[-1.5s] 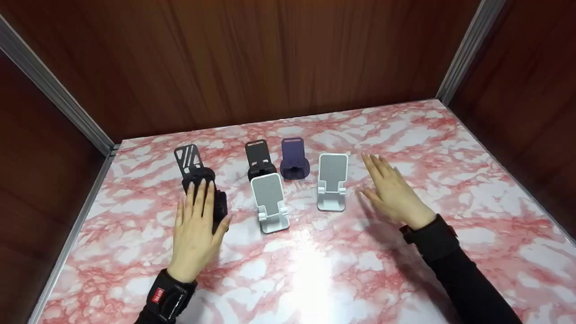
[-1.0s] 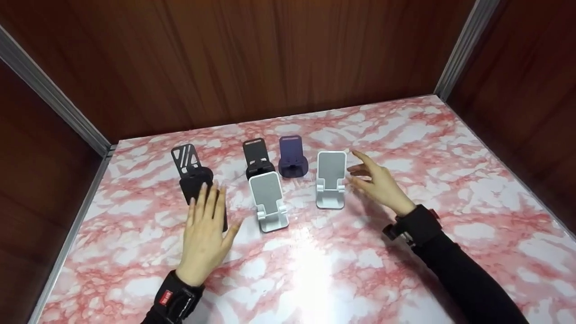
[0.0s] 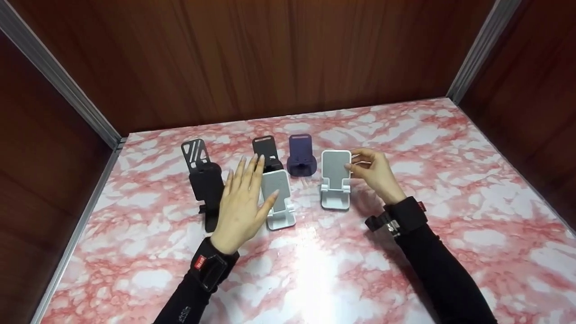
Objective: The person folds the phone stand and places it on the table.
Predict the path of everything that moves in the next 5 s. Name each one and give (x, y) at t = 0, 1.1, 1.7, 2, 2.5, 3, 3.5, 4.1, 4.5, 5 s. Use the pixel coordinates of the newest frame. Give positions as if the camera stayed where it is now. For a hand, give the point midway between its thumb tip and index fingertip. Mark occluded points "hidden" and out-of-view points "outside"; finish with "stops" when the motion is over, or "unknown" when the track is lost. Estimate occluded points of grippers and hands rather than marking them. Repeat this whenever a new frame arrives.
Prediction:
white folding phone stand: (336, 180) (327, 179) (322, 183) (315, 186) (315, 188) (316, 187) (316, 188) (316, 191) stops
right hand: (350, 158) (344, 156) (341, 158) (334, 162) (326, 164) (322, 169) stops

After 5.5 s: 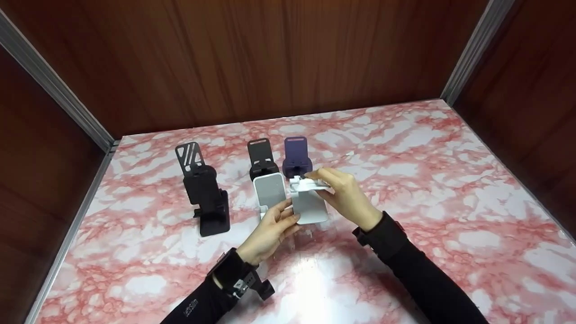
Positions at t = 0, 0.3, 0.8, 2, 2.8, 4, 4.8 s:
white folding phone stand: (310, 198) (308, 197) (307, 198) (296, 187) stops
left hand: (301, 204) (297, 198) (299, 197) (288, 192) stops

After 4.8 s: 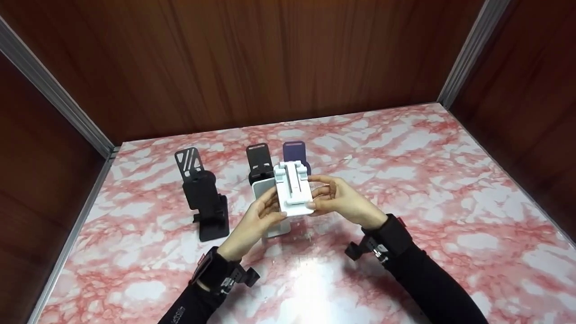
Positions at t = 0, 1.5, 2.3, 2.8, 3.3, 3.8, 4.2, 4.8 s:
white folding phone stand: (293, 188) (335, 172) (376, 179) (385, 183) stops
left hand: (288, 194) (260, 179) (261, 181) (262, 182) (263, 183) (262, 182) (263, 182) (265, 190)
right hand: (311, 189) (355, 172) (393, 178) (401, 181) (403, 182) stops

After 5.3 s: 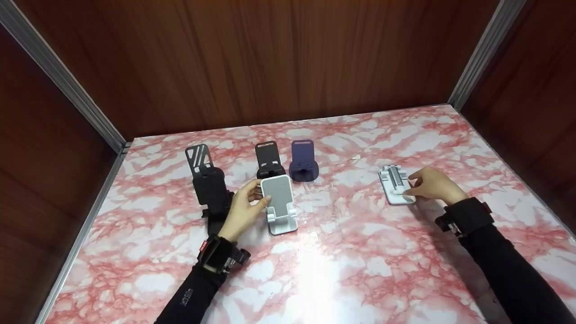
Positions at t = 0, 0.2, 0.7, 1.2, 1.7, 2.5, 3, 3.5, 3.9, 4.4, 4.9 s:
white folding phone stand: (279, 205) (279, 205) (279, 205) (279, 205) (281, 206) (291, 198) (304, 188) (315, 181) stops
left hand: (274, 189) (274, 188) (274, 189) (275, 188) (276, 189) (286, 181) (299, 168) (309, 160) stops
right hand: (410, 184) (408, 179) (399, 173) (382, 176) (373, 178) (360, 179) (339, 186) (332, 186) (333, 188) (329, 192) (328, 193)

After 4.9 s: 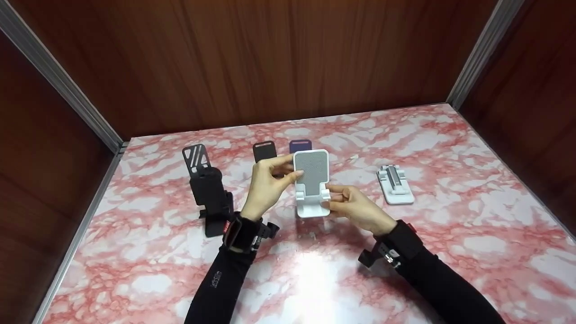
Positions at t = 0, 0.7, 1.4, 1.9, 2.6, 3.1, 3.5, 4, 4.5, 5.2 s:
white folding phone stand: (311, 184) (310, 184) (311, 187) (318, 188) (321, 186) (322, 186) (329, 177) stops
left hand: (307, 161) (304, 159) (306, 162) (314, 167) (318, 174) (321, 178) (317, 156) (319, 169) stops
right hand: (326, 193) (324, 194) (326, 193) (329, 193) (341, 178) (338, 181) (345, 175) stops

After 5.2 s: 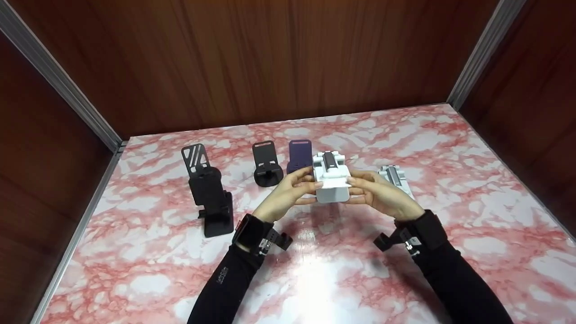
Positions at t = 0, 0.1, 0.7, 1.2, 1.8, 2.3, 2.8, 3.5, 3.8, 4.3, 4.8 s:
white folding phone stand: (331, 176) (331, 176) (330, 176) (328, 177) (326, 181) (326, 181) (329, 180) (349, 171) (357, 175) (360, 183) (363, 188)
left hand: (322, 172) (322, 172) (322, 173) (320, 177) (318, 181) (318, 183) (320, 183) (304, 173) stops
right hand: (348, 175) (347, 175) (349, 175) (345, 177) (343, 184) (342, 185) (345, 182) (364, 172) (370, 175) (373, 183) (378, 186)

